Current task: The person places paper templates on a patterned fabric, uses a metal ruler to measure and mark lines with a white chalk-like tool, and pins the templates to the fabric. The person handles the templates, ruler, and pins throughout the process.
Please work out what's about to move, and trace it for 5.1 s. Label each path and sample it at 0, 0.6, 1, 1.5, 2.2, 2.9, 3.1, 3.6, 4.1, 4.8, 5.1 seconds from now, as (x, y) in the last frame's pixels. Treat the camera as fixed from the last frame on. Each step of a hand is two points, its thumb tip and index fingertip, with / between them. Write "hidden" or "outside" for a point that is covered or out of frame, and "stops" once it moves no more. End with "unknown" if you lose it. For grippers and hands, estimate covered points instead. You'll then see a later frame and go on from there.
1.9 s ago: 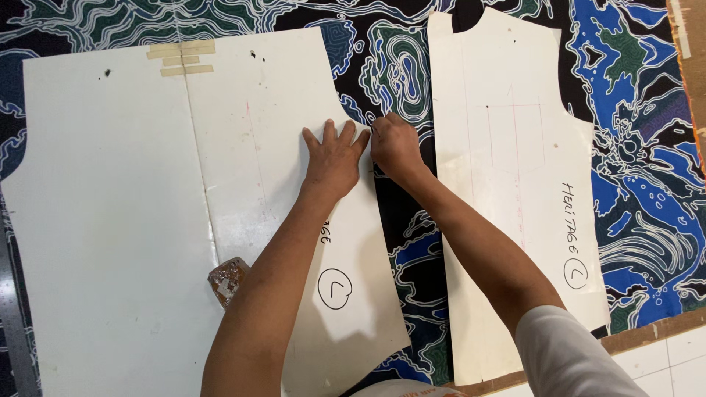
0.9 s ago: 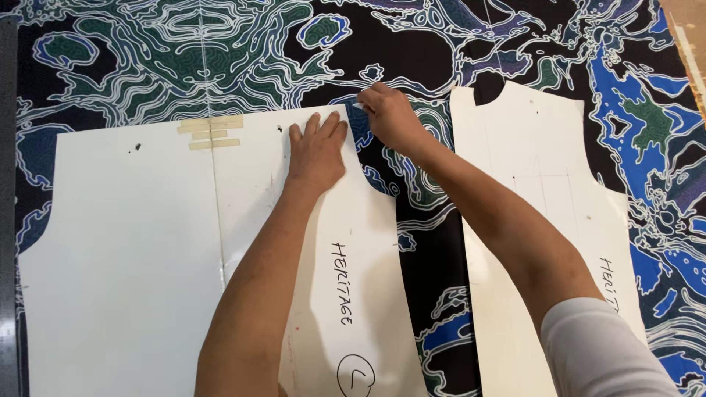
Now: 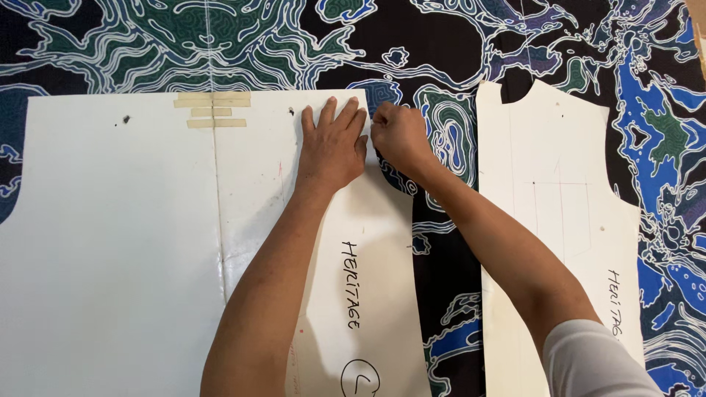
small white chalk: (372, 121) (376, 120) (380, 151) (381, 165) (424, 191) (449, 303) (406, 308) (199, 337) outside outside outside
left hand: (361, 140)/(360, 112) (360, 144)/(362, 124) (364, 148)/(367, 125) (381, 211)/(378, 194) (365, 214)/(390, 197) (156, 237)/(134, 213) (87, 242)/(58, 224) (66, 239)/(37, 222) (13, 267)/outside (54, 249)/outside (61, 244)/outside
right hand: (377, 124)/(377, 126) (380, 124)/(380, 121) (386, 156)/(388, 161) (387, 166)/(384, 163) (441, 204)/(437, 203) (453, 309)/(447, 298) (411, 318)/(408, 298) (205, 341)/(203, 334) (12, 215)/(1, 208) (2, 222)/outside outside

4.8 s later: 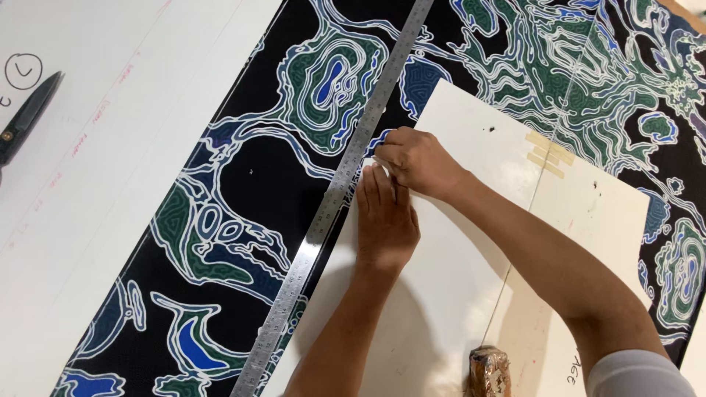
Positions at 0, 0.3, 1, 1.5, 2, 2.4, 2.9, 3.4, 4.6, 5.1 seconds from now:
small white chalk: (375, 158) (368, 157) (401, 146) (424, 139) (421, 135) (436, 111) hidden hidden hidden hidden
left hand: (405, 201)/(392, 168) (407, 200)/(392, 165) (416, 200)/(397, 171) (415, 198)/(399, 170) (418, 196)/(401, 167) (421, 197)/(403, 168) (423, 200)/(404, 169) (417, 208)/(404, 185) unknown
right hand: (384, 161)/(380, 158) (378, 164)/(373, 158) (435, 135)/(426, 128) (425, 134)/(431, 138) (423, 129)/(428, 133) (441, 106)/(442, 109) (493, 57)/(491, 63) outside outside outside

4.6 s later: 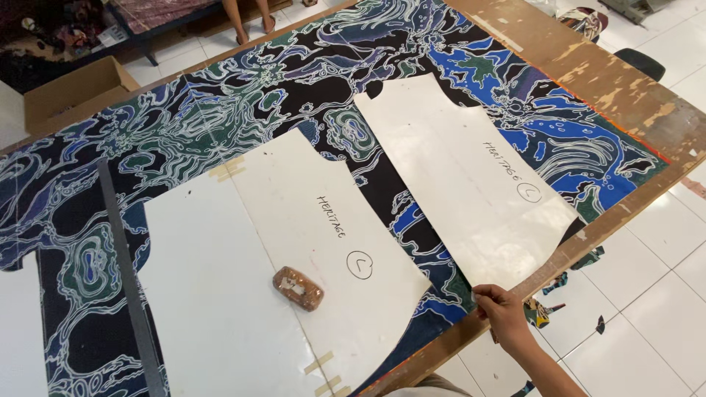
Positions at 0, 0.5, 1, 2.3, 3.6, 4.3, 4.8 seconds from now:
long metal ruler: (129, 281) (129, 281) (74, 237) (341, 227) (366, 242) (366, 243) (361, 239)
small white chalk: hidden hidden (398, 324) (439, 360) (471, 355) (474, 354) (458, 321)
right hand: (478, 297)/(472, 293) (480, 296)/(474, 288) (402, 321)/(398, 322) (436, 359)/(442, 369) (470, 355)/(473, 360) (472, 353)/(477, 361) (467, 366)/(473, 375)

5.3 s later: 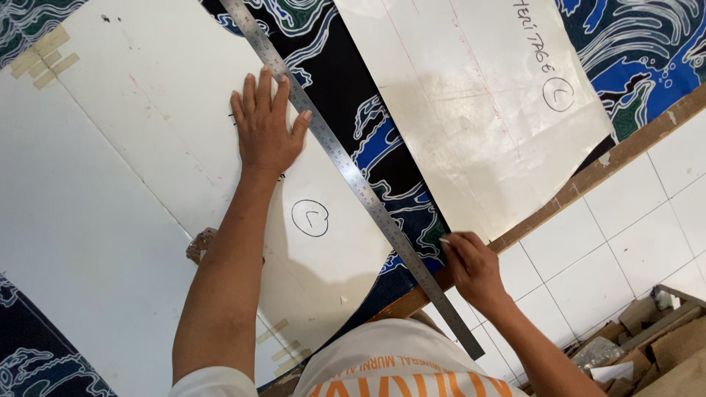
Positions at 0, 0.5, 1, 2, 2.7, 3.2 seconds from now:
long metal ruler: (340, 158) (337, 155) (330, 146) (349, 167) (352, 153) (390, 170)
small white chalk: (445, 240) (296, 59) (270, 32) (375, 187) hidden hidden
left hand: (307, 115)/(285, 81) (307, 116)/(283, 81) (307, 114)/(284, 81) (308, 113)/(286, 81) (313, 108)/(289, 76) (356, 205)/(353, 188)
right hand: (443, 246)/(442, 240) (298, 66)/(299, 57) (276, 32)/(271, 27) (389, 203)/(389, 199) (472, 312)/(476, 309) (494, 310)/(495, 308)

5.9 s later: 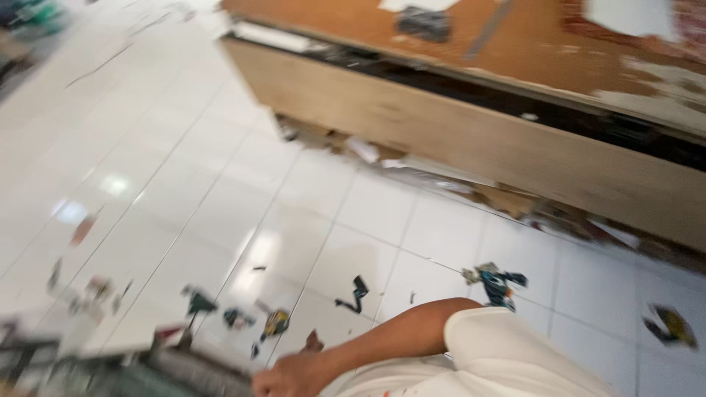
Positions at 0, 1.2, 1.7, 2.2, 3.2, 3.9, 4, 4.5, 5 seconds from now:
right hand: (267, 372)/(266, 367) (138, 344)/(140, 342) outside outside outside outside outside outside outside

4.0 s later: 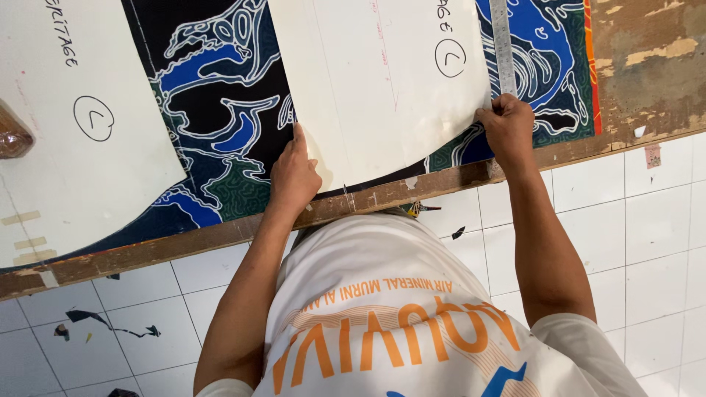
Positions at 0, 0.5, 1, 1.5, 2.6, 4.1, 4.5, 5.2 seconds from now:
narrow white paper template: (384, 73) (374, 31) (372, 21) (382, 57) (387, 64) (368, 25) (370, 46) (341, 1)
left hand: (314, 165)/(294, 126) (313, 163)/(295, 125) (314, 165)/(297, 129) (308, 162)/(291, 122) (312, 156)/(296, 121) (296, 160)/(282, 124) (290, 163)/(279, 122) (77, 136)/(41, 120)
right hand: (479, 111)/(484, 116) (478, 115)/(482, 119) (479, 114)/(482, 120) (476, 108)/(487, 114) (479, 102)/(486, 106) (464, 108)/(479, 111) (457, 108)/(472, 107) (510, 103)/(519, 102)

